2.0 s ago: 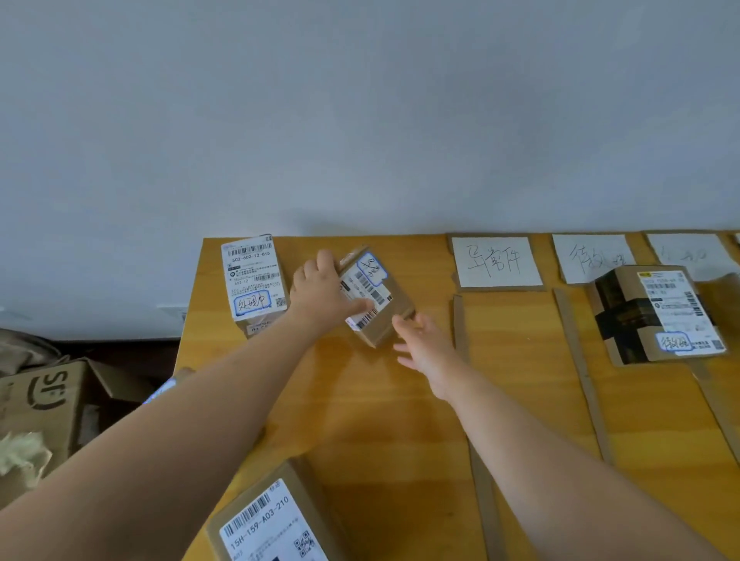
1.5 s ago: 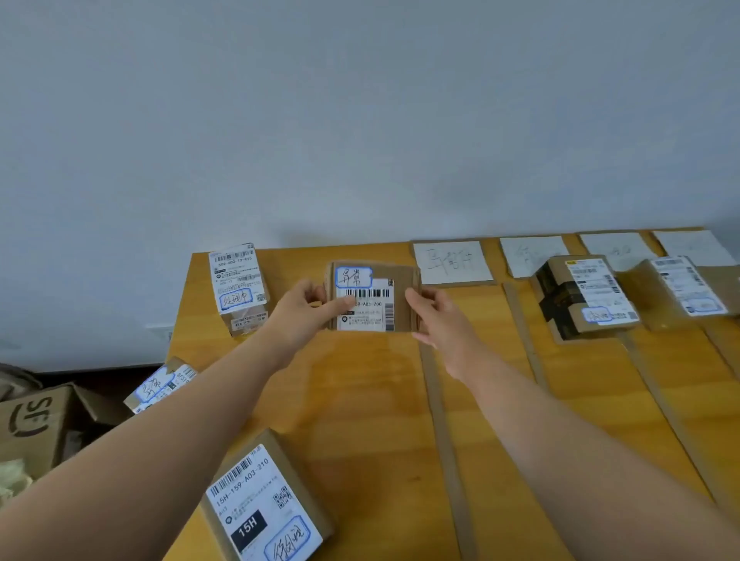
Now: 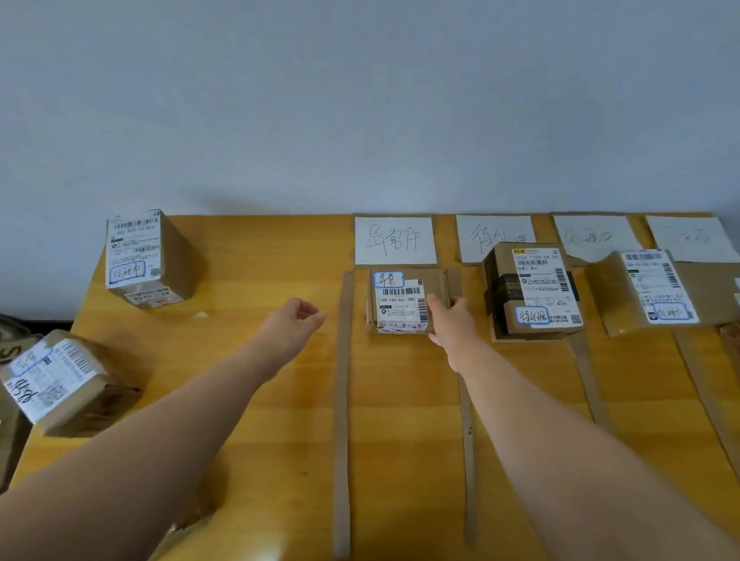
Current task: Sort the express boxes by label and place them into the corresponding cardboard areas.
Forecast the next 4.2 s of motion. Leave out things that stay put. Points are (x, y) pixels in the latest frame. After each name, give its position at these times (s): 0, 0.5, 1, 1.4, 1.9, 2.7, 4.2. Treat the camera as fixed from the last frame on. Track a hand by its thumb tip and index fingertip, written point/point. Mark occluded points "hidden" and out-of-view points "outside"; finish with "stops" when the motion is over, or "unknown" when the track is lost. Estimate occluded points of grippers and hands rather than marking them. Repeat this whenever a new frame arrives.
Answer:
cardboard box with 15H-159 label: (187, 520) (187, 520) (187, 520) (187, 520) (187, 520) (189, 460) (286, 428)
left hand: (322, 310)/(317, 312) (319, 312)/(315, 313) (288, 332)/(285, 326) (187, 365)/(193, 352) (66, 446)/(74, 430) (76, 502)/(94, 428) (165, 472)/(199, 421)
right hand: (428, 296)/(439, 299) (433, 279)/(451, 278) (432, 293)/(455, 277) (363, 364)/(375, 344) (206, 475)/(229, 446) (129, 520)/(194, 504) (249, 554)/(314, 541)

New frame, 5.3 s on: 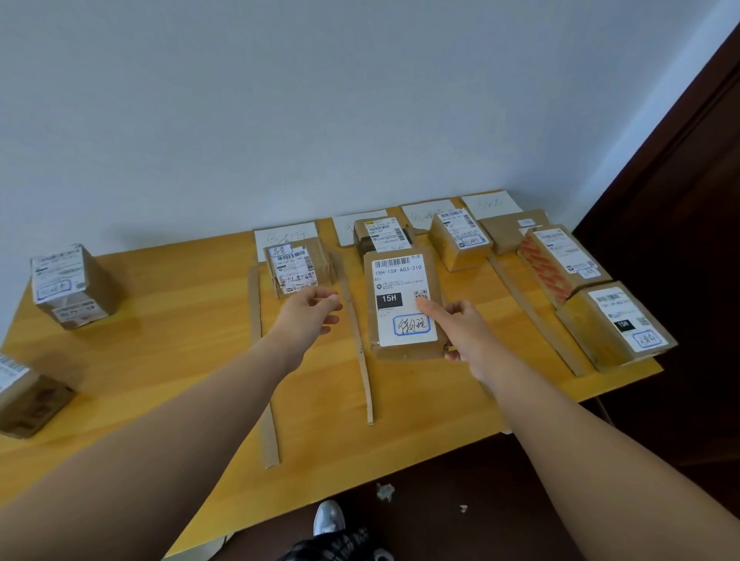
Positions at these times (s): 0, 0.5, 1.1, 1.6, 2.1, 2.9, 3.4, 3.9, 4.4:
cardboard box with 15H-159 label: (404, 302) (399, 286) (462, 265) (476, 251) (441, 267) (416, 313) (417, 324) (413, 322) (411, 320)
cardboard box with black tape: (383, 237) (383, 237) (383, 237) (390, 243) (383, 259) (389, 255) stops
left hand: (333, 294)/(338, 294) (339, 272)/(343, 273) (450, 245)/(423, 245) (430, 229)/(412, 221) (385, 271)/(383, 248) (351, 284)/(348, 271) (338, 300)/(337, 288) (329, 300)/(329, 287) (319, 310)/(316, 296)
right hand: (419, 295)/(439, 310) (413, 278)/(429, 293) (478, 260)/(480, 271) (483, 230)/(480, 232) (447, 242)/(443, 249) (417, 286)/(421, 284) (419, 299)/(427, 298) (417, 294)/(429, 297) (430, 290)/(436, 280)

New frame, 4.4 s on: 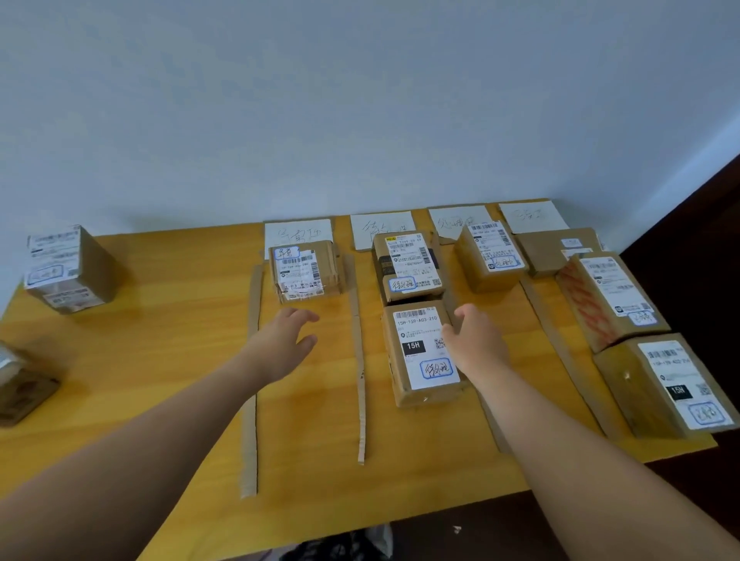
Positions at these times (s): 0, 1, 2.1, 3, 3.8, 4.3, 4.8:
small cardboard box with bold handwritten digits: (21, 385) outside (75, 379) (90, 334) (272, 347) (314, 337) (306, 329)
left hand: (317, 333)/(317, 315) outside (65, 377)/(70, 351) (58, 329)/(82, 307) (214, 322)/(214, 315) (235, 306)/(230, 303) (224, 298)/(221, 294)
right hand: (447, 322)/(457, 310) (135, 369)/(130, 371) (83, 378)/(102, 360) (98, 330)/(127, 330) (274, 327)/(295, 327) (318, 318)/(329, 321) (316, 309)/(329, 309)

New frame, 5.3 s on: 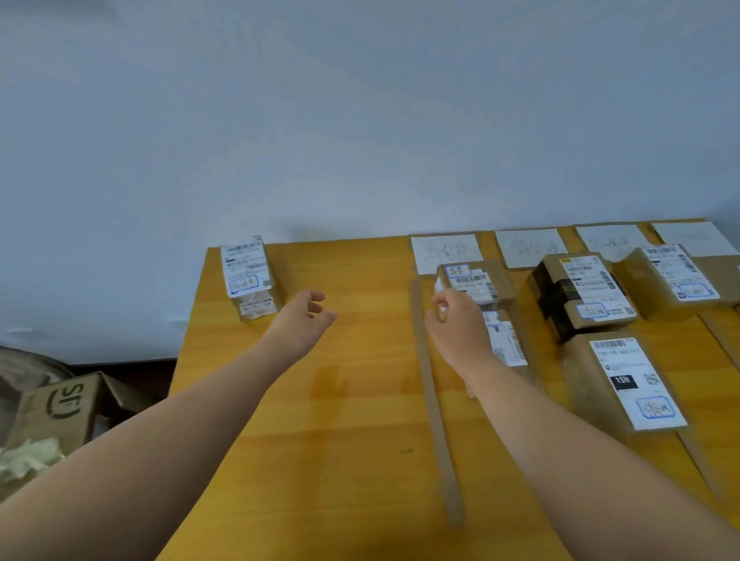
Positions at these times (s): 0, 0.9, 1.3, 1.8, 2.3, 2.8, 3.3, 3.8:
tall cardboard box with white 502-602 label: (250, 276) (255, 278) (285, 264) (310, 259) (450, 297) (699, 375) (727, 367) (733, 344)
left hand: (337, 307)/(324, 295) (227, 282)/(237, 278) (243, 277)/(255, 273) (261, 277)/(273, 279) (367, 296)/(377, 297) (606, 369)/(610, 366) (650, 343)/(653, 340) (689, 325)/(680, 317)
right hand: (431, 311)/(428, 301) (264, 271)/(272, 285) (281, 268)/(298, 273) (313, 268)/(331, 274) (459, 309)/(474, 315) outside/(737, 404) outside outside

